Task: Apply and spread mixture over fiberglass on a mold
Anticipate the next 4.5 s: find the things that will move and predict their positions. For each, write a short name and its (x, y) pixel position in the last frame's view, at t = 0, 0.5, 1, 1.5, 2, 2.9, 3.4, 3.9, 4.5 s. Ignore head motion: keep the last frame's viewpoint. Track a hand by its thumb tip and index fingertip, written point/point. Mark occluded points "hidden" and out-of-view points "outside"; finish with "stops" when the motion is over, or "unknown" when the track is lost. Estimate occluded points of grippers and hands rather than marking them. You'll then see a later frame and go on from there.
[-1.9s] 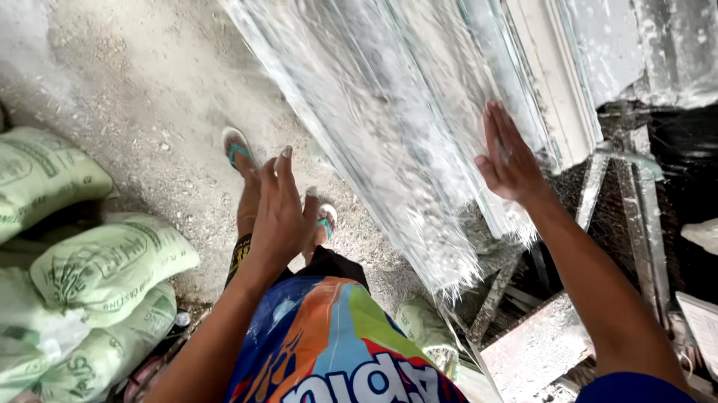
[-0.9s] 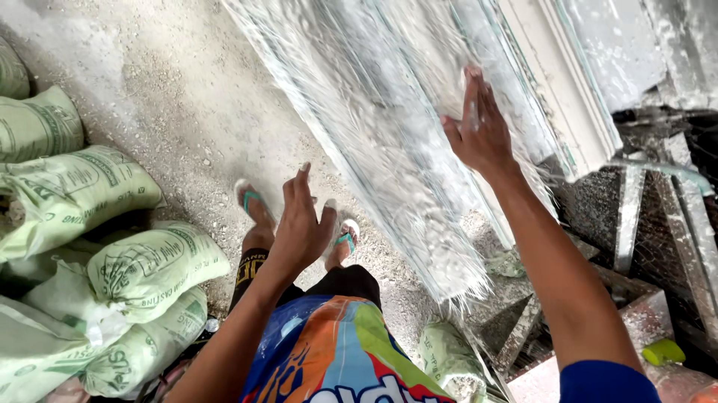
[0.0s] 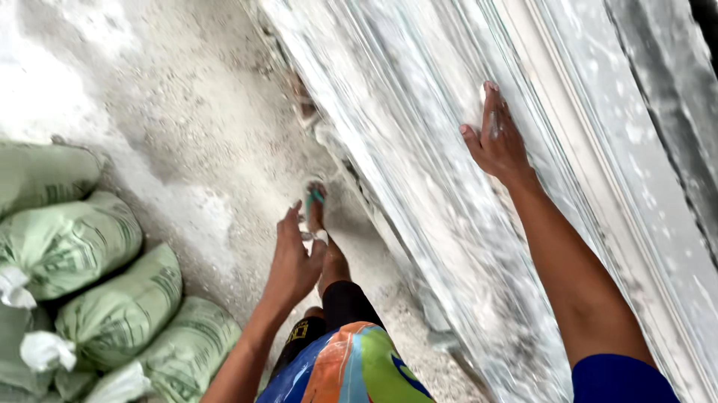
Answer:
left hand: (316, 244)/(298, 204) (230, 44)/(214, 12) outside outside outside outside outside outside (265, 111)/(253, 75)
right hand: (460, 128)/(488, 86) outside outside outside outside outside outside outside (346, 87)/(349, 41)

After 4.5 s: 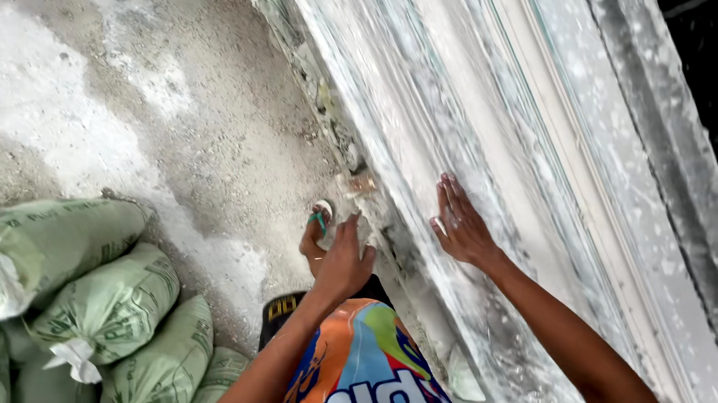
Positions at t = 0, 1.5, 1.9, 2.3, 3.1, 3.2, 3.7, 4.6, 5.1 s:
left hand: (370, 254)/(357, 217) outside outside outside outside outside (398, 336)/(392, 300) outside outside
right hand: (431, 223)/(439, 188) outside outside outside (496, 392)/(522, 375) (482, 363)/(507, 344) (412, 215)/(436, 179) outside outside

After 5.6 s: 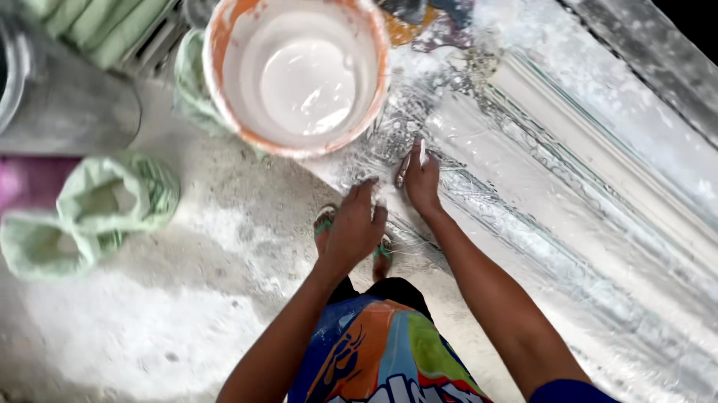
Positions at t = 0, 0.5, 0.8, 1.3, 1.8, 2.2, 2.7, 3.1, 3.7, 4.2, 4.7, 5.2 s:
plaster-soaked fiberglass strip: (527, 285) (526, 287) (526, 290) (536, 286) (470, 275) stops
left hand: (380, 206)/(377, 179) (387, 184)/(402, 164) (392, 172)/(390, 167) (395, 170)/(396, 168) (429, 202)/(447, 208) (508, 255)/(521, 263) (569, 308)/(584, 309) (619, 343)/(633, 344) outside outside outside outside
right hand: (414, 145)/(400, 172) (376, 220)/(392, 190) (389, 212)/(413, 186) (407, 216)/(435, 200) (459, 261)/(490, 250) (518, 298)/(547, 292) (586, 354)/(607, 347) (628, 390)/(653, 382) outside outside outside outside

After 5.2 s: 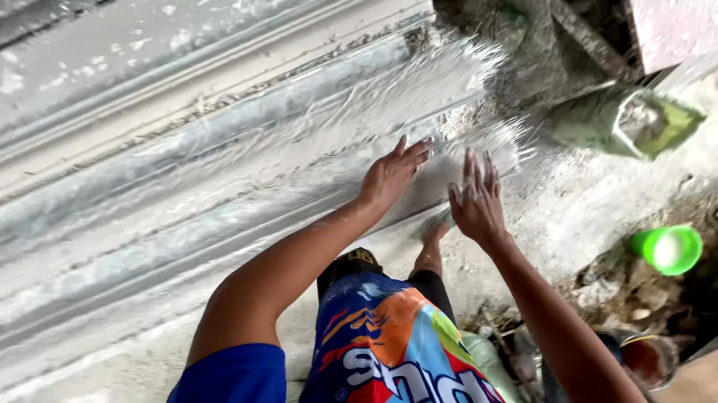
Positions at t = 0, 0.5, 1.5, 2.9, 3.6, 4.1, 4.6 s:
plaster-soaked fiberglass strip: (280, 252) (280, 252) (251, 229) (267, 221) (274, 222) (268, 223) (277, 206)
left hand: (406, 166)/(422, 154) (518, 123)/(529, 105) (379, 197)/(375, 193) (508, 158)/(505, 135) (478, 155)/(474, 146) (497, 173)/(481, 156) (504, 186)/(503, 169)
right hand: (450, 189)/(468, 153) (520, 140)/(529, 100) (461, 162)/(448, 157) (491, 116)/(492, 111) (486, 154)/(470, 138) (493, 148)/(479, 137) (500, 124)/(478, 122)

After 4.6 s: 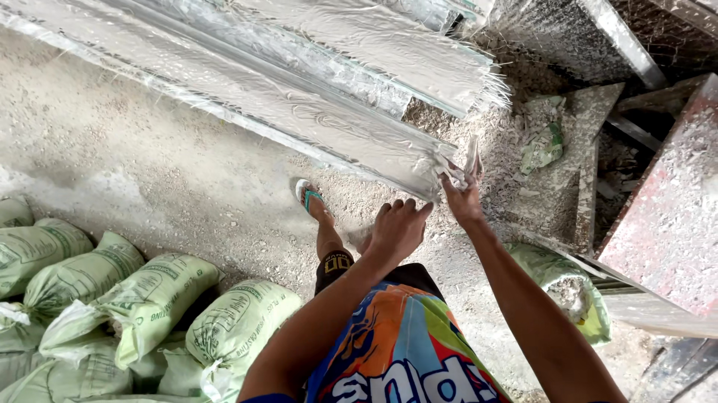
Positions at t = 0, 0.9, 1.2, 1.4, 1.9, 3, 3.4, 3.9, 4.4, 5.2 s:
plaster-soaked fiberglass strip: (258, 92) (294, 47) (294, 47) (294, 47) (294, 47) (294, 47) (294, 47) (294, 47) outside (310, 78)
left hand: (421, 218)/(433, 206) (335, 184)/(333, 161) (278, 151)/(278, 132) (216, 120)/(216, 105) (75, 52)/(75, 34) outside outside outside outside outside
right hand: (468, 184)/(455, 168) (346, 155)/(335, 123) (284, 121)/(270, 88) (218, 92)/(202, 55) (57, 11)/outside outside outside outside outside outside

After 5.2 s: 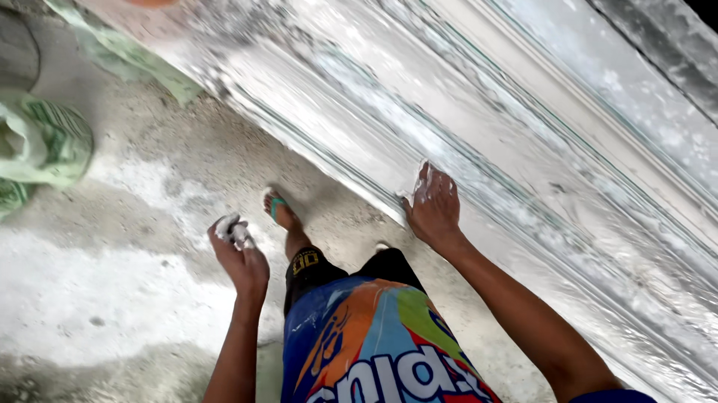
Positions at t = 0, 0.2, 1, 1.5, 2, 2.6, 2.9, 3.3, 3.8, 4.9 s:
left hand: (237, 228)/(234, 218) (358, 283)/(347, 267) outside/(562, 397) outside outside outside outside outside outside (141, 310)/(139, 303)
right hand: (402, 201)/(425, 166) (466, 247)/(489, 214) (650, 374)/(674, 355) outside outside outside outside (666, 398)/(677, 381) (542, 309)/(544, 289) (221, 46)/(209, 20)

